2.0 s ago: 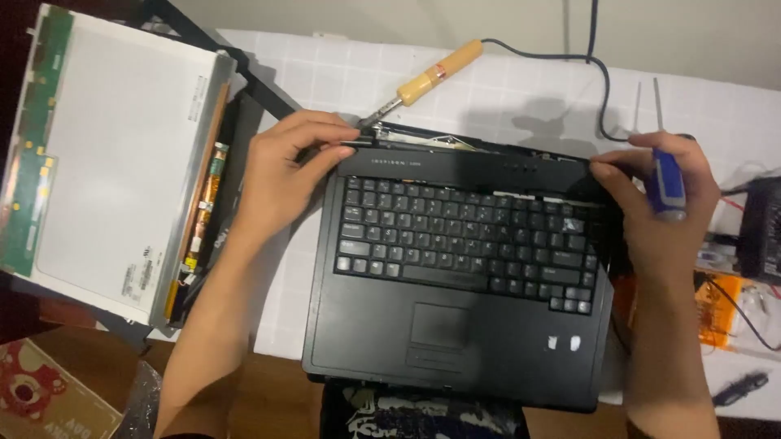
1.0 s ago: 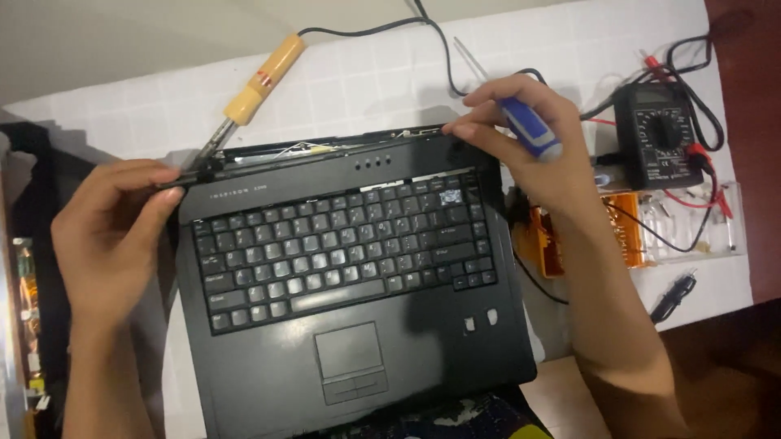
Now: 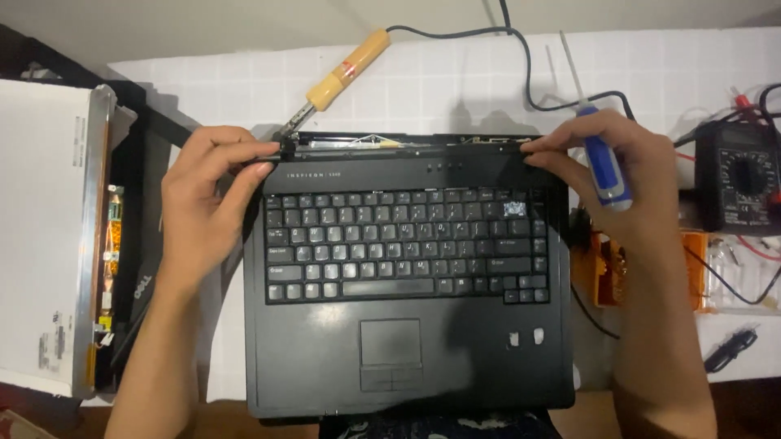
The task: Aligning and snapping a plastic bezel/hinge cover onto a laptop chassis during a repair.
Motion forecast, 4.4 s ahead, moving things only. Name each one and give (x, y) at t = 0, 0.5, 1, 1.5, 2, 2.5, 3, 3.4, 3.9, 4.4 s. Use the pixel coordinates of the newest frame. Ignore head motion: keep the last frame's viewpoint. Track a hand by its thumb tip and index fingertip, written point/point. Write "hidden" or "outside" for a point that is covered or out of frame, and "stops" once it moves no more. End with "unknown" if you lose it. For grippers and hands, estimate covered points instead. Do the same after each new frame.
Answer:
blue-handled screwdriver: (598, 152) (585, 151) (581, 151) (582, 145) (567, 151) (559, 166) (572, 154) (571, 159) (600, 145) (665, 147)
black plastic hinge cover strip: (403, 169) (403, 167) (404, 167) (403, 175) (402, 176) (401, 177) (401, 177) (401, 177) (405, 180) (404, 193)
black laptop base with keyboard: (409, 280) (409, 280) (409, 280) (411, 285) (410, 286) (411, 286) (411, 287) (410, 287) (411, 290) (410, 310)
left hand: (266, 161)/(274, 147) (274, 155)/(279, 144) (274, 153)/(284, 141) (287, 172)/(285, 149) (291, 164)/(289, 147) (291, 170)/(294, 151) (292, 170)/(296, 153) (288, 168)/(296, 150) (286, 173)/(292, 159) (259, 182)/(256, 173)
right hand: (530, 162)/(549, 145) (514, 163)/(531, 145) (512, 160)/(529, 144) (511, 167)/(536, 137) (507, 173)/(522, 138) (499, 177)/(511, 155) (505, 169)/(522, 141) (505, 169)/(522, 150) (543, 144)/(554, 130) (577, 151)/(619, 121)

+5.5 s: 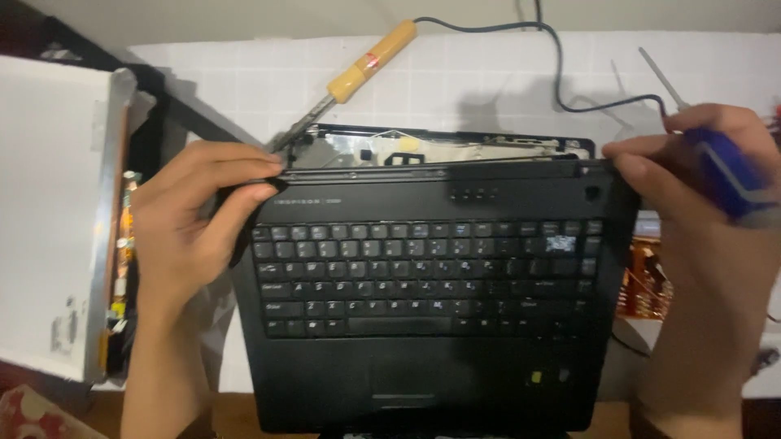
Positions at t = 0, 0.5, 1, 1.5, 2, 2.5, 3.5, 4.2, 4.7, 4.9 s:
blue-handled screwdriver: (714, 156) (724, 156) (727, 156) (717, 157) (699, 141) (673, 107) (636, 74) (670, 98) (690, 155) (641, 161)
black plastic hinge cover strip: (433, 195) (435, 196) (436, 196) (438, 199) (437, 198) (441, 197) (452, 199) (441, 197) (421, 201) (424, 196)
black laptop base with keyboard: (427, 311) (422, 313) (414, 310) (423, 316) (435, 315) (444, 309) (455, 307) (448, 307) (433, 309) (423, 307)
left hand: (272, 179)/(278, 173) (271, 178)/(269, 175) (254, 185)/(254, 190) (284, 191)/(271, 175) (246, 184)/(265, 164) (232, 187)/(243, 171) (233, 203)/(228, 206) (261, 196)/(237, 198) (260, 198)/(244, 187) (308, 200)/(303, 176)
right hand: (630, 166)/(664, 128) (635, 163)/(672, 128) (643, 162)/(672, 127) (641, 172)/(657, 124) (638, 177)/(675, 117) (659, 175)/(650, 157) (666, 170)/(647, 153) (650, 170)/(642, 155) (625, 146)/(654, 124) (559, 184)/(586, 142)

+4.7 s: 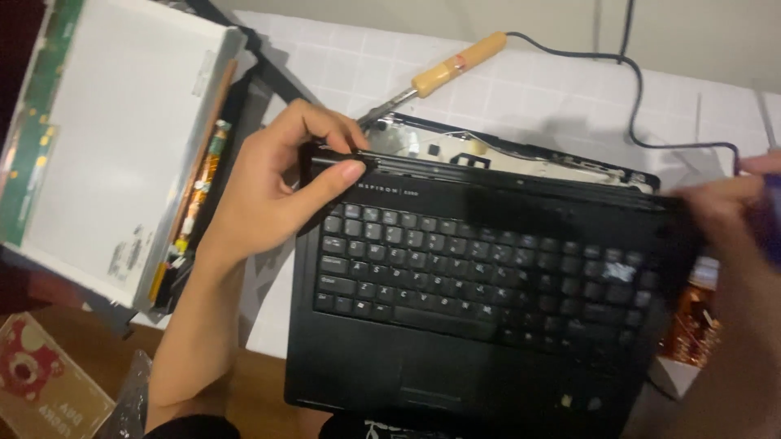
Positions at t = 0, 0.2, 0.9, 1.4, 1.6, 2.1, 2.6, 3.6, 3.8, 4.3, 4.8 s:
blue-handled screwdriver: (771, 207) (727, 202) (664, 213) (671, 208) (673, 204) (674, 211) (657, 222) (689, 208) (686, 203) (683, 205) (717, 203)
black laptop base with keyboard: (478, 311) (468, 308) (462, 303) stops
left hand: (357, 166)/(343, 153) (389, 179)/(388, 155) (398, 195)/(406, 164) (394, 182)/(400, 179) (398, 184)/(403, 174) (397, 197)/(393, 189) (463, 205)/(484, 177) (481, 208)/(508, 182) (482, 215)/(503, 181) (485, 217)/(501, 186) (495, 214)/(515, 200)
right hand: (701, 188)/(738, 170) (632, 211)/(670, 174) (594, 222)/(612, 192) (594, 216)/(622, 195) (593, 217)/(626, 196) (594, 227)/(621, 203) (591, 232)/(619, 223) (631, 187)/(657, 204) (631, 184)/(657, 201) (628, 182)/(648, 201) (673, 177)/(674, 190)

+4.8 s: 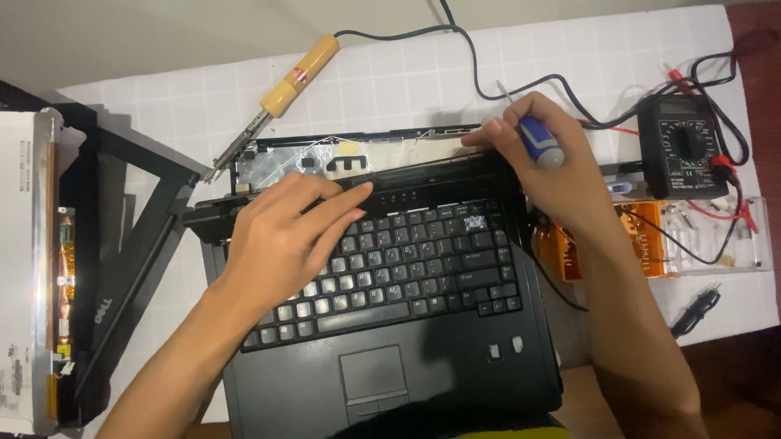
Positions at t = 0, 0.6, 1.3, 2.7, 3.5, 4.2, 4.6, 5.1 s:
blue-handled screwdriver: (533, 134) (557, 123) (561, 126) (568, 129) (561, 111) stops
black plastic hinge cover strip: (354, 202) (363, 200) (367, 198) (370, 196) (375, 188) (381, 186) (376, 186) (383, 185)
black laptop base with keyboard: (378, 309) (378, 311) (381, 311) (399, 300) (406, 293) stops
left hand: (357, 208)/(366, 190) (364, 216)/(374, 186) (369, 220)/(374, 186) (196, 231)/(189, 185) (191, 238)/(195, 182) (178, 217)/(187, 179) (179, 210)/(186, 183) (182, 218)/(178, 202)
right hand: (491, 123)/(500, 134) (518, 107)/(517, 123) (518, 114)/(513, 123) (546, 159)/(563, 136) (540, 177)/(562, 133) (554, 144)/(567, 122) (546, 143)/(564, 122) (554, 138)/(527, 136)

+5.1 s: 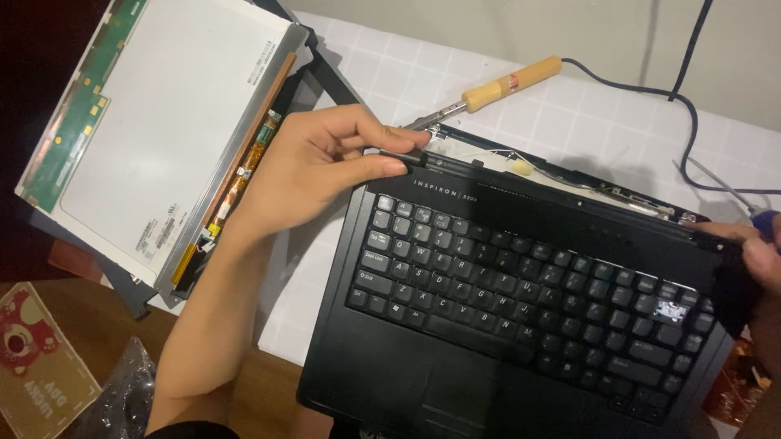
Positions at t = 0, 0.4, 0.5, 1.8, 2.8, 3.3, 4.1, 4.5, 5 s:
blue-handled screwdriver: (764, 222) (762, 222) (763, 222) outside outside outside (779, 244) (771, 246) (731, 251)
black plastic hinge cover strip: (555, 217) (554, 219) (555, 218) (549, 227) (560, 234) (552, 231) (543, 226) (535, 224) (526, 222)
black laptop base with keyboard: (519, 327) (519, 327) (520, 328) (516, 335) (527, 348) (520, 345) (509, 340) (506, 337) (498, 333)
left hand: (404, 167)/(407, 152) (404, 163)/(409, 149) (404, 164)/(409, 150) (433, 203)/(431, 170) (473, 225)/(451, 210) (417, 208)/(425, 168) (411, 187)/(425, 164) (412, 193)/(426, 171) (414, 194)/(424, 173)
right hand: (745, 250)/(700, 233) (743, 250)/(728, 238) (745, 251)/(740, 239) (727, 245)/(759, 234) (746, 256)/(777, 229) (732, 256)/(763, 244) (713, 240)/(740, 217) (700, 236)/(720, 216) (626, 272)/(667, 223)

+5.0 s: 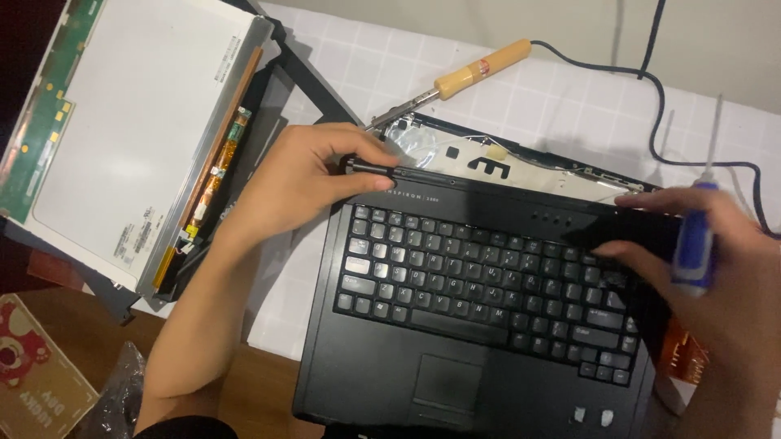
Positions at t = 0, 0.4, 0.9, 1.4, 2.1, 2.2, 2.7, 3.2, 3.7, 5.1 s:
blue-handled screwdriver: (699, 226) (684, 230) (685, 233) (721, 228) (737, 230) (739, 231) (732, 227) (745, 230) outside outside
black plastic hinge cover strip: (503, 207) (509, 207) (508, 210) (512, 210) (516, 214) (517, 216) (514, 216) (511, 224) (537, 226) (534, 215)
black laptop base with keyboard: (480, 317) (484, 318) (484, 319) (491, 323) (498, 323) (500, 326) (503, 333) (511, 332) (523, 346) (525, 334)
left hand: (390, 185)/(400, 163) (386, 190)/(384, 161) (381, 179)/(386, 159) (381, 181)/(393, 159) (374, 189)/(377, 174) (392, 204)/(404, 168) (488, 224)/(501, 200) (512, 234)/(485, 231) (510, 231)/(532, 220) (501, 229)/(566, 203)
right hand: (602, 251)/(640, 201) (602, 245)/(624, 216) (610, 237)/(625, 228) (659, 205)/(666, 199) (656, 213)/(679, 195) (654, 214)/(677, 196) (654, 215)/(673, 198) (697, 198)/(677, 200) (734, 208)/(733, 190) (777, 244)/(744, 209)

